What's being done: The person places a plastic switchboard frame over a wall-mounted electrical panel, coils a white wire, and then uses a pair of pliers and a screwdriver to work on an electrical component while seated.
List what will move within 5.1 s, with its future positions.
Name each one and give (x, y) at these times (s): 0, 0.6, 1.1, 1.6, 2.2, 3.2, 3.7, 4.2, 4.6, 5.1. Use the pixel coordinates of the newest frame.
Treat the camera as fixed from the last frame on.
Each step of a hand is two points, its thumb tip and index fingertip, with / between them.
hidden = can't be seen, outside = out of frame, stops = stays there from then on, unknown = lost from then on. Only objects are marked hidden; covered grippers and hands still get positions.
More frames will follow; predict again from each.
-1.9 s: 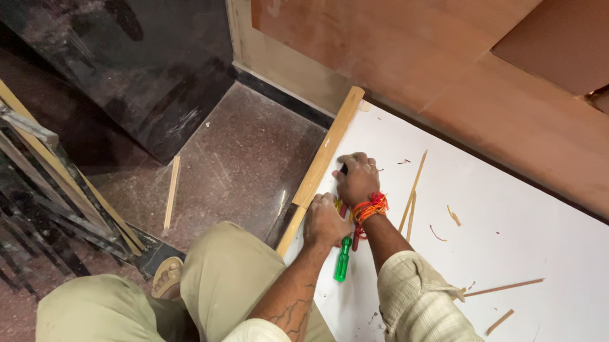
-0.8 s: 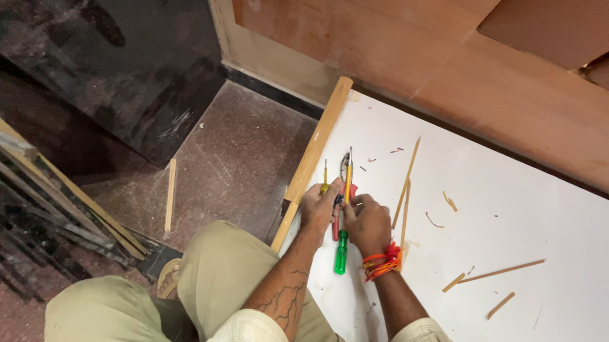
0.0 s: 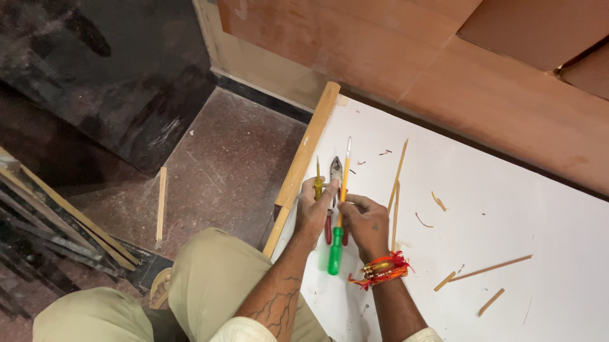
long green-handled screwdriver: (341, 209) (315, 206) (302, 201) (302, 198) (307, 210) (312, 219) (306, 216) (309, 215) (314, 216) (315, 214)
small yellow tester screwdriver: (319, 184) (311, 190) (306, 188) (310, 187) (323, 188) (323, 194) (319, 194) (325, 192) (322, 194) (322, 197)
red-handled pliers: (336, 190) (336, 190) (335, 195) (334, 193) (340, 201) (339, 192) (336, 193) (345, 197) stops
left hand: (333, 183)/(325, 181) (332, 194)/(322, 190) (326, 195)/(311, 192) (329, 195)/(311, 195) (327, 195)/(324, 190) (336, 207)/(332, 194) (332, 197)/(328, 199) (338, 195)/(337, 200) (334, 196)/(334, 198) (338, 205)/(335, 199)
right hand: (341, 203)/(342, 198) (327, 213)/(351, 192) (325, 202)/(345, 196) (325, 202)/(347, 195) (341, 201)/(344, 195) (341, 211)/(334, 189) (340, 213)/(333, 190) (348, 219)/(344, 194) stops

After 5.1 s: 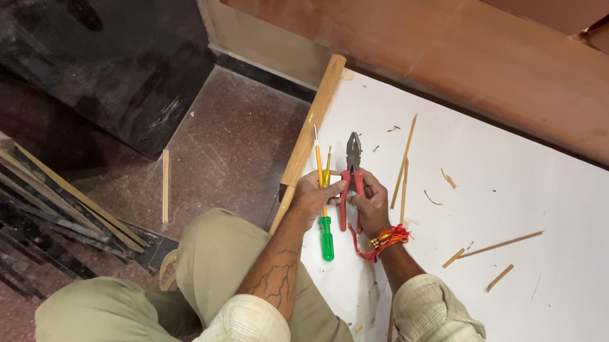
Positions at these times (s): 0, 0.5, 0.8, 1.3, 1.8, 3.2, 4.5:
small white and black electrical switch: (334, 193) (337, 184) (337, 183) (337, 187) (336, 185) (336, 188) (337, 180)
left hand: (344, 183)/(341, 176) (330, 172)/(343, 174) (335, 176)/(341, 174) (339, 174)/(340, 170) (333, 183)/(339, 170) (342, 169)/(343, 173) (338, 173)/(335, 166)

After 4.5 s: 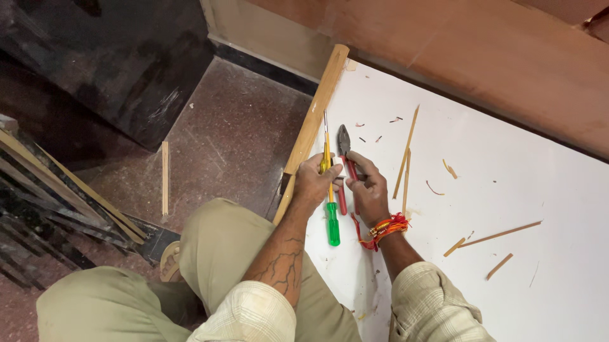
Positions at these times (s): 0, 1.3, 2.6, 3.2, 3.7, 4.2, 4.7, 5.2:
small yellow tester screwdriver: (324, 165) hidden hidden hidden hidden (325, 203) stops
small white and black electrical switch: (338, 172) (353, 169) (350, 170) (349, 164) (350, 163) (352, 164) (357, 161) (357, 161)
left hand: (340, 165)/(336, 158) (340, 158)/(340, 147) (342, 161)/(344, 161) (342, 166)/(343, 156) (347, 162)/(340, 155) (349, 165)/(350, 156) (353, 160)/(354, 150) (356, 158)/(355, 150)
right hand: (350, 183)/(350, 153) (369, 162)/(355, 162) (362, 165)/(351, 167) (355, 171)/(355, 158) (356, 171)/(358, 157) (359, 167)/(361, 153) (361, 164)/(362, 153) (367, 162)/(361, 155)

